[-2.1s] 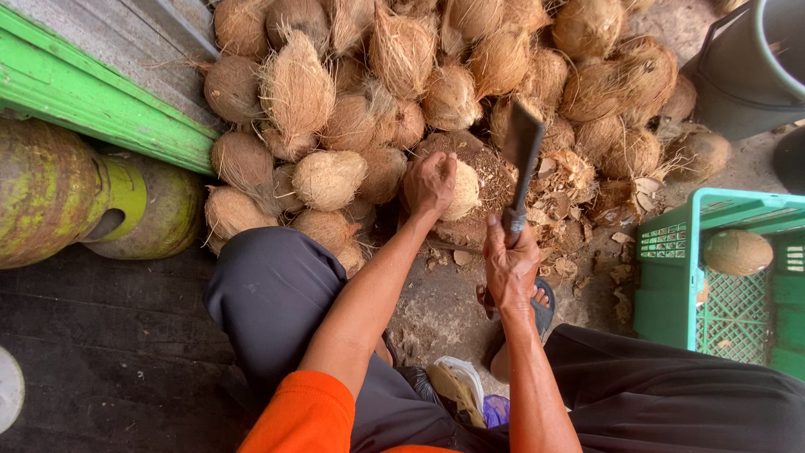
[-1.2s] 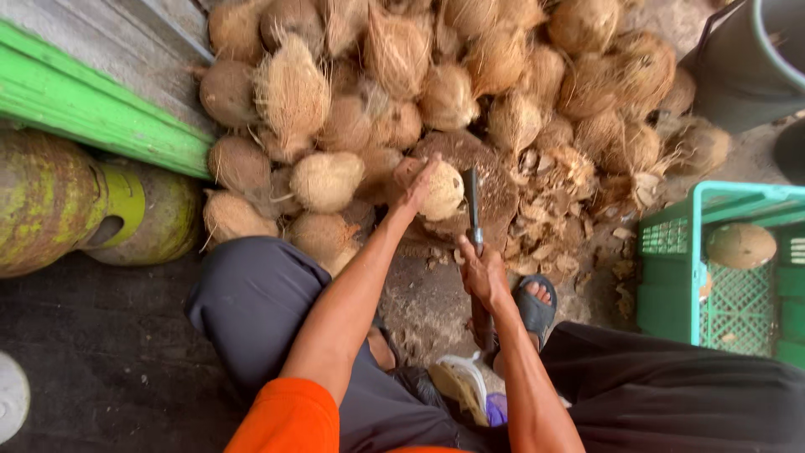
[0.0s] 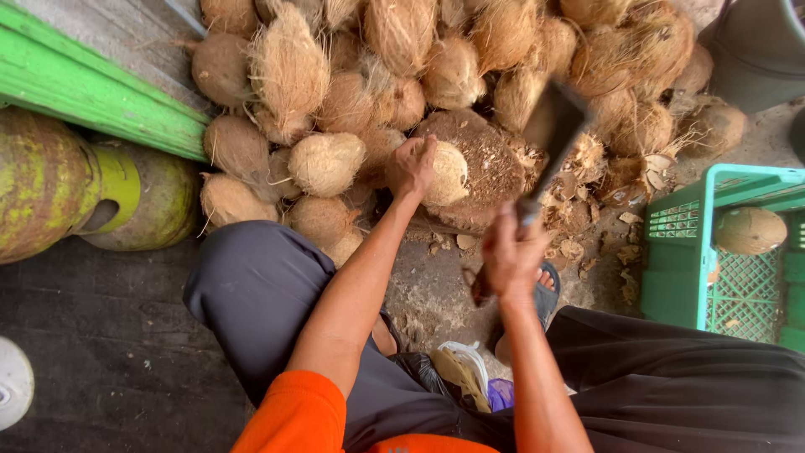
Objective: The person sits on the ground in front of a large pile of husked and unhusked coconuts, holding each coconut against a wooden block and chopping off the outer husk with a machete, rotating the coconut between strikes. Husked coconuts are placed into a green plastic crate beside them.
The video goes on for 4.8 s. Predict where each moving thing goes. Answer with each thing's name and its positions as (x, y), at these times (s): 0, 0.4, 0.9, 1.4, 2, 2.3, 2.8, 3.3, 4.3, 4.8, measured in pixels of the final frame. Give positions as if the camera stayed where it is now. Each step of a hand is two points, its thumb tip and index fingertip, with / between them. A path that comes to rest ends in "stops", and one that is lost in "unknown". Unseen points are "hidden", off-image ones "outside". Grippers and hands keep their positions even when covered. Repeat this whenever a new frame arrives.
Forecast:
machete with wooden handle: (533, 198) (532, 196) (478, 206) (493, 192) (493, 206) (485, 208) (484, 209) (491, 202) (478, 197) (508, 188)
left hand: (431, 134)/(424, 151) (431, 137)/(425, 157) (432, 132)/(423, 158) (428, 136)/(419, 148) (459, 155)/(412, 130) (454, 172)/(418, 124) (444, 178)/(401, 134) (438, 150)/(411, 131) (424, 137)/(420, 153) (429, 137)/(413, 139)
right hand: (503, 210)/(493, 224) (499, 208)/(494, 226) (457, 214)/(465, 240) (471, 210)/(475, 228) (477, 211)/(479, 234) (472, 217)/(476, 238) (470, 225)/(478, 229) (477, 213)/(480, 225) (460, 211)/(466, 235) (482, 205)/(478, 226)

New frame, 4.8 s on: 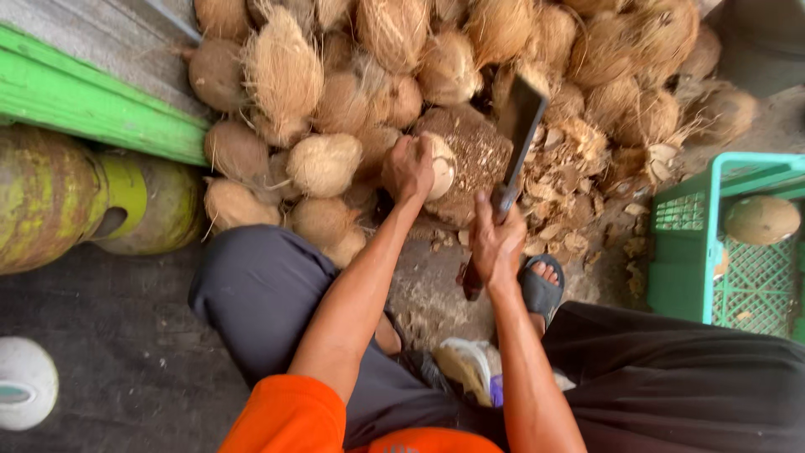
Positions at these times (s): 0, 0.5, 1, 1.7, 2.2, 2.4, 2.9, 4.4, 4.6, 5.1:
machete with wooden handle: (508, 185) (489, 197) (516, 195) (511, 185) (471, 200) (493, 186) (474, 205) (494, 197) (495, 189) (476, 202)
left hand: (428, 135)/(413, 138) (435, 130)/(426, 135) (436, 132)/(431, 139) (422, 133)/(424, 150) (426, 134)/(415, 146) (426, 137)/(419, 149) (425, 138)/(416, 145) (432, 135)/(429, 150) stops
right hand: (481, 202)/(478, 223) (471, 217)/(484, 221) (489, 206)/(487, 214) (484, 206)/(480, 221) (458, 216)/(461, 236) (474, 201)/(475, 217) (456, 219)/(461, 241) (474, 208)/(476, 221) (474, 207)/(479, 225) (471, 219)/(475, 223)

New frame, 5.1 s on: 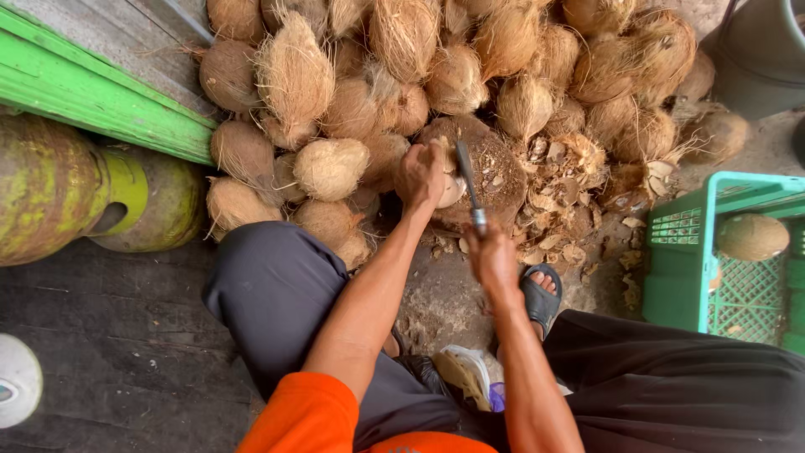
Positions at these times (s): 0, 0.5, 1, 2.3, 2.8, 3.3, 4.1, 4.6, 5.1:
machete with wooden handle: (477, 210) (485, 204) (475, 210) (480, 212) (485, 211) (494, 207) (489, 210) (514, 197) (492, 208)
left hand: (435, 140)/(432, 163) (441, 144)/(427, 152) (442, 143)/(415, 147) (442, 146)/(433, 156) (446, 146)/(437, 154) (453, 146)/(441, 141) (448, 143)/(443, 159) (448, 144)/(442, 165) (453, 144)/(449, 158)
right hand: (471, 227)/(475, 231) (466, 212)/(470, 231) (459, 221)/(462, 239) (467, 225)/(471, 241) (483, 220)/(471, 235) (477, 219)/(479, 233) (472, 222)/(478, 245) (488, 216)/(486, 230) (468, 216)/(479, 241)

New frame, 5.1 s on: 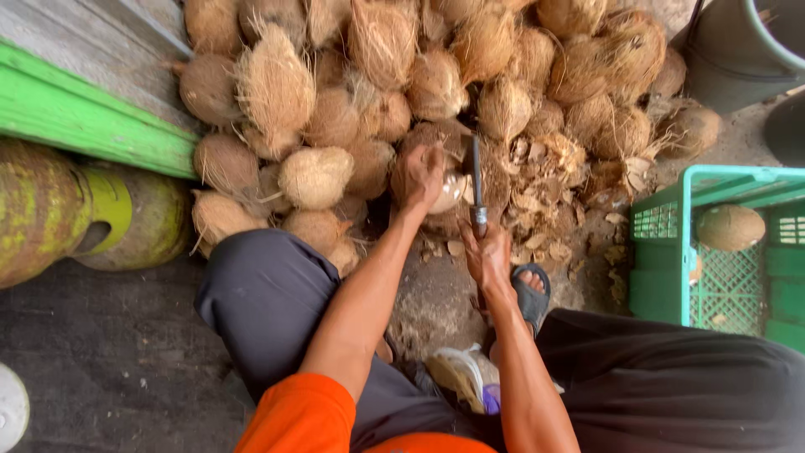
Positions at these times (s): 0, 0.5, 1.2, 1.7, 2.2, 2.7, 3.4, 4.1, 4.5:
pale partly shelled coconut: (440, 182) (439, 182) (440, 181) (439, 181) (430, 179) (433, 180) (426, 182) (423, 187) (427, 176)
left hand: (437, 147)/(434, 161) (436, 150)/(432, 159) (440, 147)/(431, 149) (463, 162)/(432, 153) (437, 147)/(419, 156) (448, 154)/(424, 154) (436, 163)/(420, 158) (447, 194)/(431, 150) (442, 151)/(424, 150)
right hand: (456, 218)/(467, 242) (465, 226)/(467, 238) (465, 221)/(472, 245) (464, 230)/(472, 251) (463, 222)/(471, 246) (456, 226)/(458, 242) (450, 231)/(450, 249) (465, 216)/(468, 234) (461, 222)/(469, 244)

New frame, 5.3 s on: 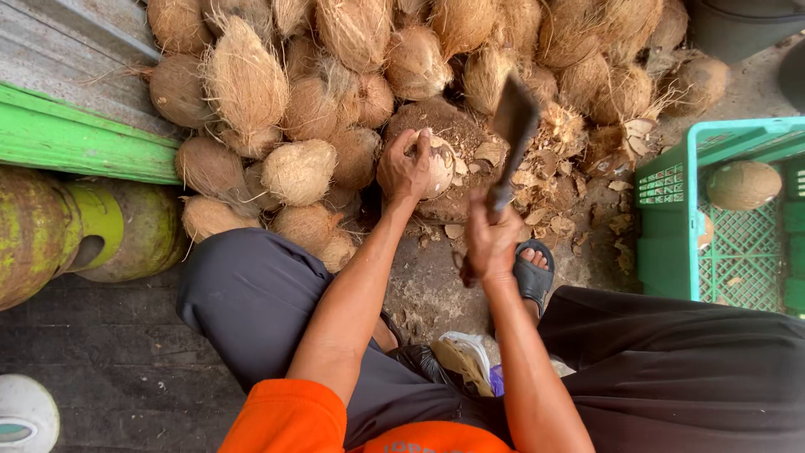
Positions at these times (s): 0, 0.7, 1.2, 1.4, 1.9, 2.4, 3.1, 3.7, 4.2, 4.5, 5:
pale partly shelled coconut: (426, 166) (424, 164) (428, 165) (432, 166) (420, 168) (423, 167) (423, 169) (417, 158) (417, 167) (412, 167) (408, 165)
machete with wooden handle: (503, 184) (479, 186) (485, 180) (475, 193) (466, 193) (490, 184) (470, 200) (478, 189) (482, 180) (474, 179) (461, 194)
left hand: (425, 134)/(412, 134) (421, 136)/(407, 132) (428, 139)/(413, 134) (434, 141)/(426, 140) (432, 145)/(404, 132) (427, 142)/(421, 141) (428, 144)/(409, 134) (432, 145)/(413, 131) (420, 148)/(404, 135) (413, 152)/(399, 140) (412, 142)/(390, 134)
right hand: (475, 194)/(478, 219) (461, 203)/(467, 224) (462, 201)/(469, 222) (453, 210)/(463, 232) (447, 209)/(458, 227) (467, 202)/(468, 219) (453, 212)/(459, 229) (458, 202)/(462, 216) (462, 195)/(464, 210) (456, 201)/(462, 219) (447, 209)/(457, 230)

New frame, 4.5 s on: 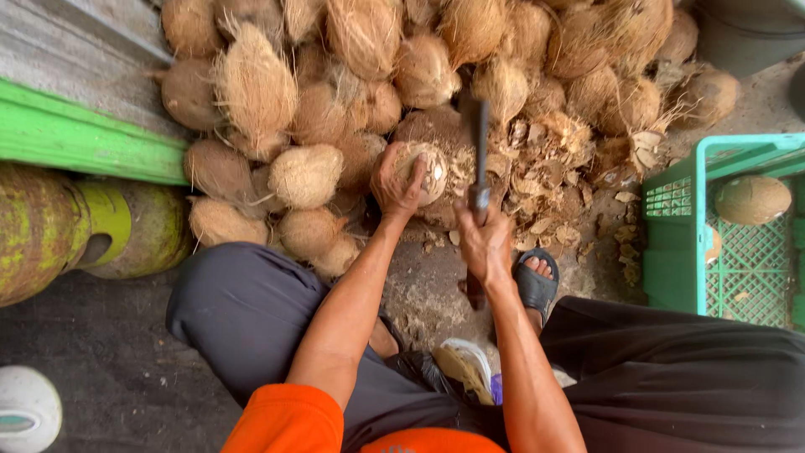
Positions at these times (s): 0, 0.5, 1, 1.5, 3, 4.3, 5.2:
machete with wooden handle: (479, 187) (466, 202) (462, 203) (466, 198) (468, 204) (477, 196) (493, 186)
left hand: (419, 159)/(405, 147) (418, 148)/(396, 140) (425, 150)/(404, 142) (423, 149)/(412, 145) (429, 149)/(415, 147) (425, 156)/(400, 129) (425, 138)/(419, 144)

